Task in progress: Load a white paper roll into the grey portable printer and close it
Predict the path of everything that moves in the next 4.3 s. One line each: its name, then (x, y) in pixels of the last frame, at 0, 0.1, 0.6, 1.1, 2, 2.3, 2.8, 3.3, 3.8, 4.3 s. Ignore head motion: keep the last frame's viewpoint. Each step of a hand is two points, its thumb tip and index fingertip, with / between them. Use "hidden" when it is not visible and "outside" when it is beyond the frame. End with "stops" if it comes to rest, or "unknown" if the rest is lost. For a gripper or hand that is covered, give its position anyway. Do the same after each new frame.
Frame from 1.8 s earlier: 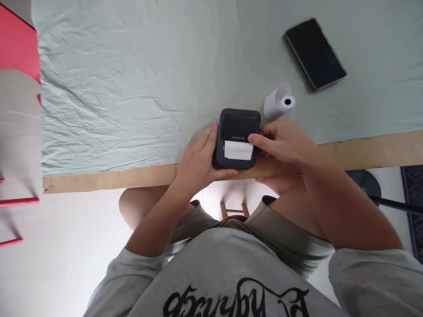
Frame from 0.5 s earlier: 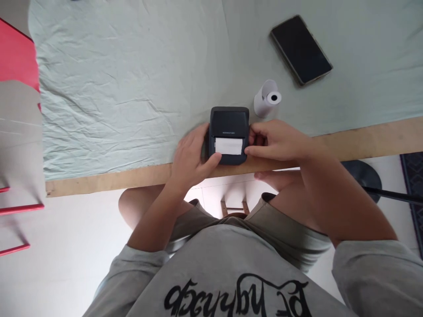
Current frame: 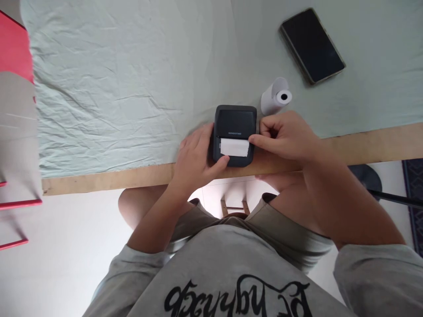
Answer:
white paper roll with wide black core: hidden hidden (235, 129) (234, 132) (328, 89) (314, 92) (307, 93) (312, 87) stops
white paper roll with narrow core: (276, 98) (276, 98) (276, 98) (276, 98) (276, 98) (276, 98) (276, 98) (272, 107) (270, 109) (268, 108)
right hand: (249, 139)/(273, 143) (250, 133)/(273, 137) (242, 114)/(246, 118) (234, 129)/(230, 122) (300, 96)/(317, 96) (295, 106)/(311, 83) (291, 110)/(306, 82) (264, 120)/(265, 103) (264, 121)/(262, 104) (264, 122)/(262, 96)

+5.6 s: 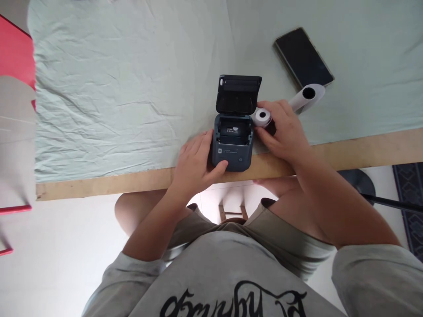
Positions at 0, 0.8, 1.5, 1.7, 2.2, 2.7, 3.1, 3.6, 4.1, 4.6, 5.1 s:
white paper roll with narrow core: (262, 117) (238, 121) (233, 134) (232, 137) (232, 140) (232, 142) hidden hidden hidden hidden hidden
left hand: (224, 160)/(215, 131) (225, 160)/(214, 131) (225, 160)/(215, 132) (224, 157)/(216, 132) (221, 150)/(215, 132) (219, 155)/(216, 133) (219, 155)/(215, 133) (225, 157)/(224, 131) (227, 158)/(223, 132) (231, 167)/(216, 130) (233, 174)/(214, 129)
right hand: (258, 131)/(253, 105) (239, 130)/(236, 123) (241, 136)/(241, 141) (241, 146)/(241, 153) (241, 152)/(243, 155) (253, 132)/(258, 125) (258, 120)/(261, 108) (241, 134)/(239, 117) (239, 138)/(236, 120) (238, 138)/(234, 117) (240, 138)/(234, 117)

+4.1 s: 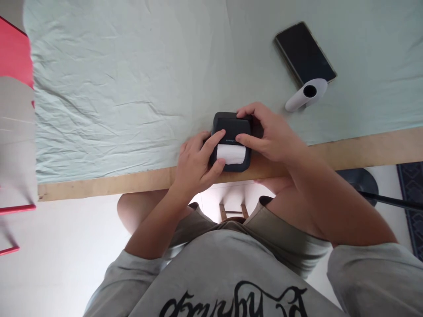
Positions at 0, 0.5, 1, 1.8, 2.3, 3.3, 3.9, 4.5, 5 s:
white paper roll with narrow core: hidden hidden hidden hidden hidden (233, 137) (232, 139) (274, 111) (278, 116)
left hand: (226, 159)/(223, 132) (230, 167)/(215, 130) (233, 174)/(214, 129) (237, 177)/(216, 127) (238, 176)/(217, 129) (217, 156)/(215, 133) (216, 154)/(214, 132) (209, 156)/(214, 131) (213, 156)/(215, 130)
right hand: (238, 138)/(235, 120) (237, 138)/(233, 116) (239, 138)/(233, 117) (243, 171)/(238, 111) (244, 168)/(239, 111) (262, 93)/(266, 94) (228, 137)/(233, 130) (273, 113)/(271, 103) (262, 122)/(272, 116)

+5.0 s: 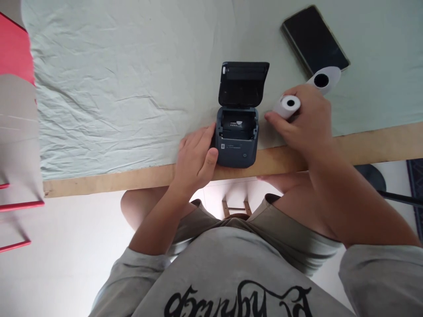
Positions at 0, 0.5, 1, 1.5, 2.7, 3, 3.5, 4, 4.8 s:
white paper roll with wide black core: (321, 82) (321, 82) (318, 87) hidden (226, 123) (223, 126) (225, 122) (224, 129) (234, 138)
white paper roll with narrow core: (286, 107) (278, 102) stops
left hand: (216, 150)/(218, 124) (217, 150)/(218, 124) (224, 147)/(219, 124) (224, 148)/(219, 123) (224, 148)/(219, 125) (224, 148)/(218, 125) (224, 148)/(218, 125) (224, 148)/(219, 125) (232, 147)/(219, 120)

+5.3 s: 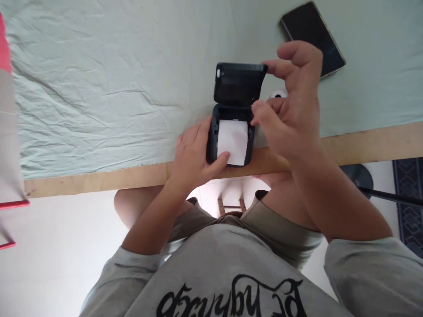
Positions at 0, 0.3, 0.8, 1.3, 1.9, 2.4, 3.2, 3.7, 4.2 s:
left hand: (230, 152)/(214, 118) (230, 151)/(216, 118) (223, 143)/(217, 116) (230, 154)/(226, 121) (230, 153)/(225, 121) (232, 155)/(219, 117) (231, 168)/(212, 121) (233, 171)/(213, 121) (233, 173)/(212, 123)
right hand: (261, 104)/(272, 61) (255, 109)/(272, 127) (242, 126)/(269, 146) (238, 131)/(270, 143) (237, 133)/(267, 144) (237, 130)/(263, 148) unknown

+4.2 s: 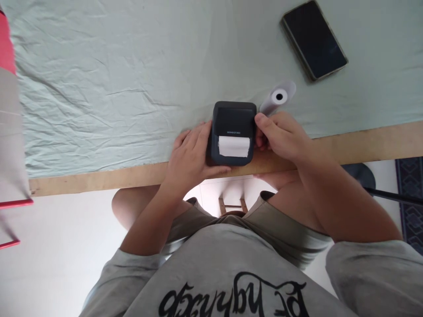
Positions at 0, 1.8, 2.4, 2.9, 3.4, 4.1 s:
white paper roll with wide black core: hidden (235, 129) (234, 130) (386, 50) (344, 85) (317, 88)
left hand: (235, 171)/(213, 122) (227, 156)/(214, 123) (226, 156)/(213, 124) (216, 151)/(213, 122) stops
right hand: (246, 113)/(258, 146) (240, 101)/(248, 114) (239, 127)/(236, 124) outside/(324, 49) (314, 88)/(332, 99) (309, 106)/(316, 69)

